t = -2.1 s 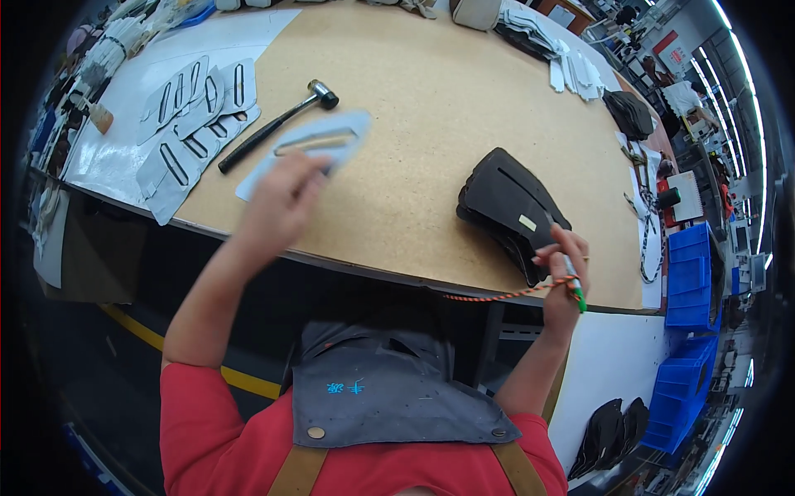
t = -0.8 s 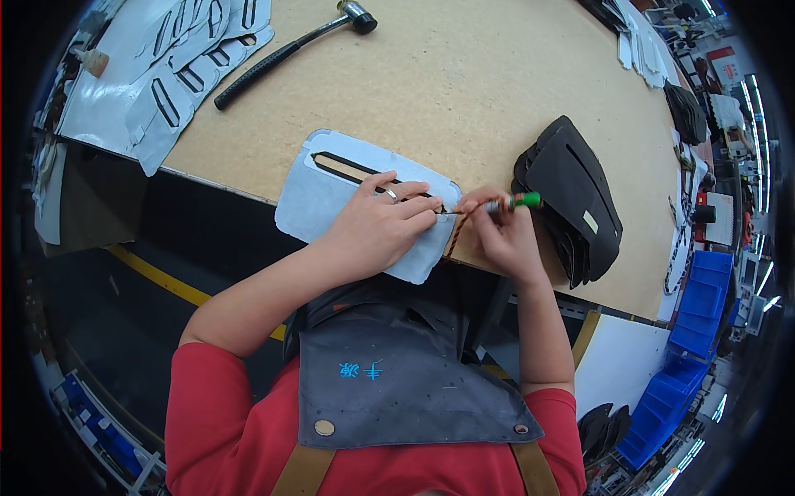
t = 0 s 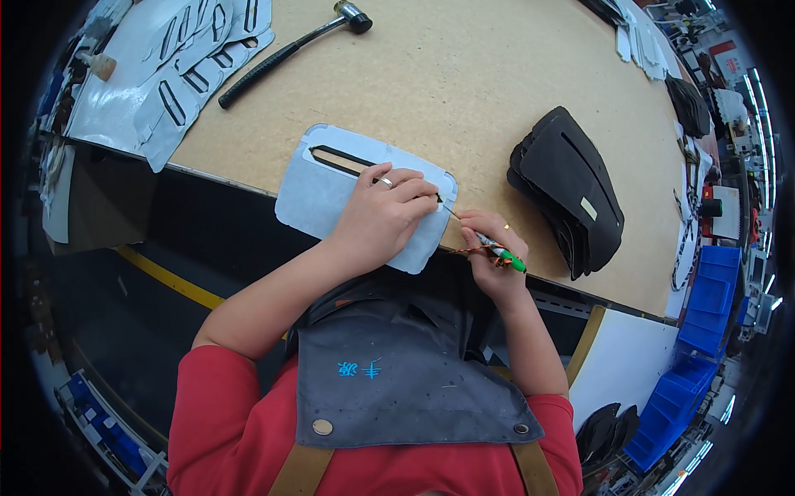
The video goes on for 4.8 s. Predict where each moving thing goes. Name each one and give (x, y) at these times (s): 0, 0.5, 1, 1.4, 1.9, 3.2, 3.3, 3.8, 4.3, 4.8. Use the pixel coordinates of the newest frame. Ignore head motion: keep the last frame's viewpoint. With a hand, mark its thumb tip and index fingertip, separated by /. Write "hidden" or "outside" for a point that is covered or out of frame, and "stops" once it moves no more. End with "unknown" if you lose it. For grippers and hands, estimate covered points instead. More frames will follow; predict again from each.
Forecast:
green-capped awl with braided cord: (489, 244) (481, 240) (510, 199) (523, 202) (507, 197) (509, 205) (501, 204) stops
left hand: (419, 215)/(428, 208) (419, 219)/(432, 206) (416, 221)/(434, 206) (413, 219)/(437, 193) (406, 220)/(427, 211) (420, 216)/(428, 203) (419, 213)/(427, 204) (413, 214)/(426, 209) (400, 222)/(427, 203) (396, 221)/(429, 205)
right hand: (463, 230)/(463, 223) (455, 227)/(456, 217) (478, 193)/(477, 198) (493, 191)/(490, 194) (476, 193)/(469, 198) (476, 198)/(470, 196) (469, 200)/(463, 198) stops

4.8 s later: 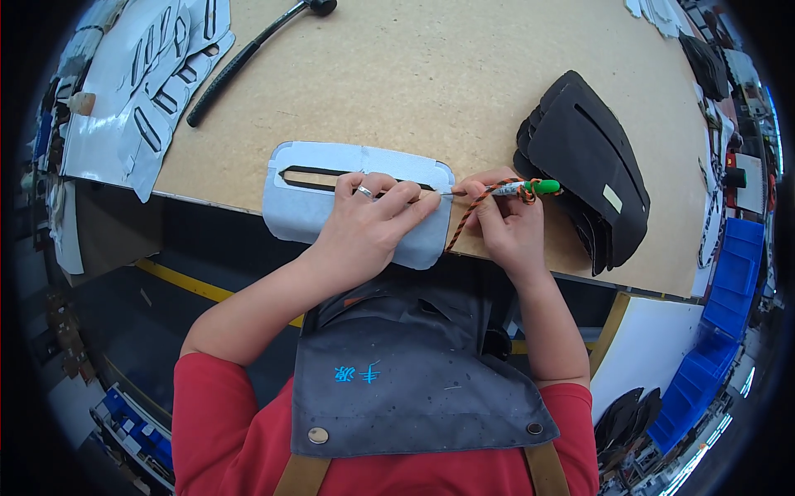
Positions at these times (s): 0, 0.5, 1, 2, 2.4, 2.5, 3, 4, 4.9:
green-capped awl with braided cord: (509, 188) (511, 188) (519, 216) (539, 239) (533, 260) (546, 265) (517, 195) (547, 144) (514, 206)
slotted black panel with pale backing: (358, 203) (357, 204) (358, 201) (358, 199) (352, 199) (351, 195) (368, 185) (343, 125) (363, 176)
left hand: (392, 220)/(427, 199) (391, 215)/(427, 198) (387, 210)/(426, 191) (425, 268)/(429, 218) (413, 239)/(425, 210) (380, 204)/(387, 175) (283, 195)/(269, 175) (212, 114)/(226, 107) (396, 243)/(413, 232)
right hand: (466, 190)/(463, 192) (472, 191)/(466, 187) (476, 207)/(473, 203) (496, 212)/(500, 202) (506, 225)/(505, 204) (517, 224)/(512, 209) (485, 164)/(470, 154) (507, 101)/(490, 97) (486, 204)/(474, 205)

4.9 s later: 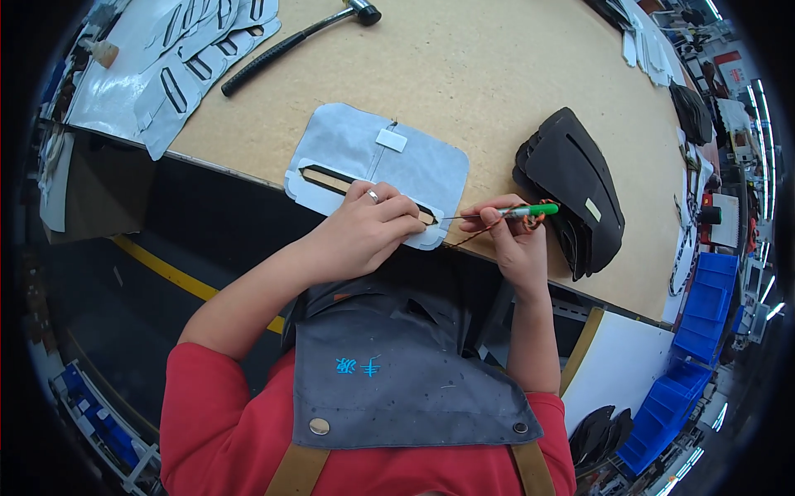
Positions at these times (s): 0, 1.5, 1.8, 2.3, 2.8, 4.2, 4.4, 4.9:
green-capped awl with braided cord: (509, 213) (473, 277) (474, 280) (480, 265) (498, 229) (469, 265) (464, 257) (462, 258)
left hand: (400, 238)/(418, 228) (416, 233)/(423, 225) (409, 245)/(425, 241) (412, 243)/(426, 225) (413, 247)/(430, 229) (411, 240)/(424, 220) (409, 240)/(426, 225) (402, 258)/(427, 223)
right hand: (486, 209)/(475, 210) (448, 260)/(455, 255) (450, 261)/(455, 255) (450, 249)/(455, 241) (462, 227)/(465, 226) (457, 244)/(461, 232) (447, 244)/(447, 228) (445, 253)/(448, 228)

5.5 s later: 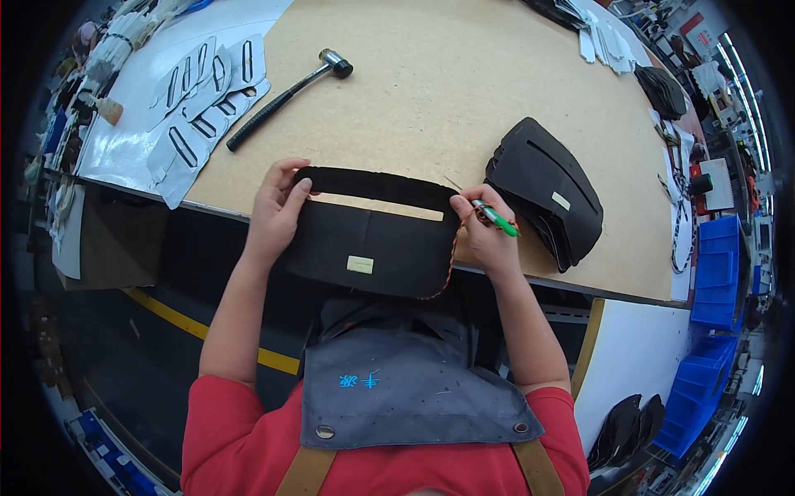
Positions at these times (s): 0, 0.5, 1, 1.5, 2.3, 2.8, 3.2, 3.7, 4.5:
green-capped awl with braided cord: (484, 211) (471, 211) (651, 217) (648, 250) (588, 268) (511, 221) (497, 214) (493, 218) (482, 277)
slotted black panel with pale backing: (369, 233) (376, 223) (565, 170) (545, 174) stops
slotted black panel with pale backing: (206, 82) (206, 82) (206, 82) (205, 90) (261, 69) (382, 204) (372, 217) stops
left hand: (305, 184)/(307, 164) (308, 177)/(312, 161) (308, 177)/(316, 166) (214, 123)/(210, 117) (274, 94)/(277, 87) (410, 244)/(421, 228) (413, 254)/(424, 237) (418, 250)/(429, 239) (421, 240)/(432, 232)
right hand: (451, 202)/(455, 205) (448, 204)/(451, 202) (633, 188)/(631, 185) (642, 226)/(638, 219) (574, 242)/(573, 219) (490, 215)/(480, 215) (479, 211)/(471, 216) (469, 224)/(465, 228) (461, 266)/(465, 258)

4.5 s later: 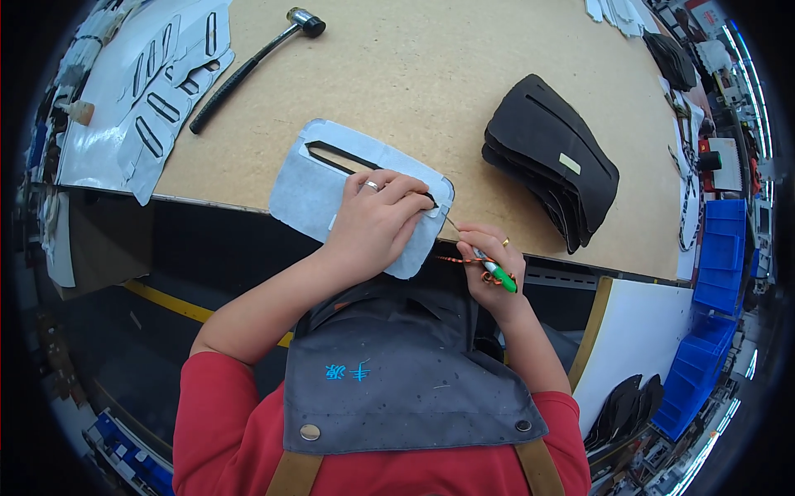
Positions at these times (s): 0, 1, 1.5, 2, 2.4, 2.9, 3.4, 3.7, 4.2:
green-capped awl with braided cord: (483, 259) (483, 244) (512, 216) (525, 206) (496, 230) (546, 255) (493, 195) (486, 183) (464, 272)
slotted black panel with pale backing: (360, 198) (357, 193) (356, 199) (361, 205) (363, 205) (382, 139) (363, 156) stops
left hand: (413, 217)/(425, 208) (420, 234)/(429, 214) (420, 231)/(434, 201) (401, 225)/(422, 211) (400, 223)/(425, 210) (350, 120)/(348, 119) (384, 224)/(382, 215) (392, 220)/(411, 210) (393, 215)/(410, 208)
right hand: (459, 246)/(464, 238) (453, 227)/(456, 219) (485, 207)/(481, 209) (493, 197)/(487, 198) (461, 224)/(461, 220) (514, 242)/(513, 232) (464, 196)/(457, 197) (458, 188)/(451, 190) (439, 252)/(443, 243)

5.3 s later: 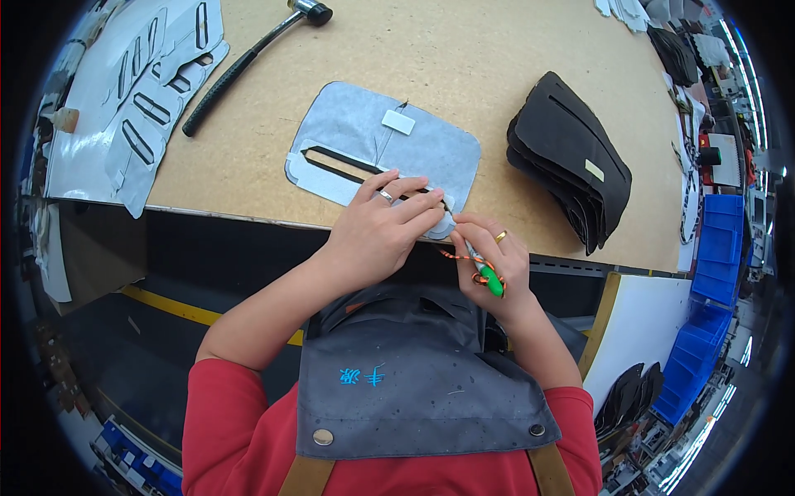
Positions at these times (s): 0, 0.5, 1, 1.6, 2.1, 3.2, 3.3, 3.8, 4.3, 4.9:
green-capped awl with braided cord: (477, 259) (555, 212) (454, 258) (493, 225) (524, 197) (518, 212) (525, 212) (514, 206) (499, 215) (494, 216)
slotted black panel with pale backing: (384, 156) (384, 157) (384, 159) (393, 205) (397, 202) (399, 214) (401, 215) (392, 215) stops
left hand: (414, 227)/(436, 212) (414, 224)/(437, 206) (412, 227)/(432, 180) (312, 161)/(315, 132) (307, 157)/(307, 132) (288, 180)/(278, 151) (285, 193)/(273, 160) (286, 182)/(287, 158) (303, 184)/(306, 163) (295, 187)/(297, 172)
right hand: (458, 236)/(461, 229) (520, 198)/(512, 194) (441, 243)/(443, 232) unknown

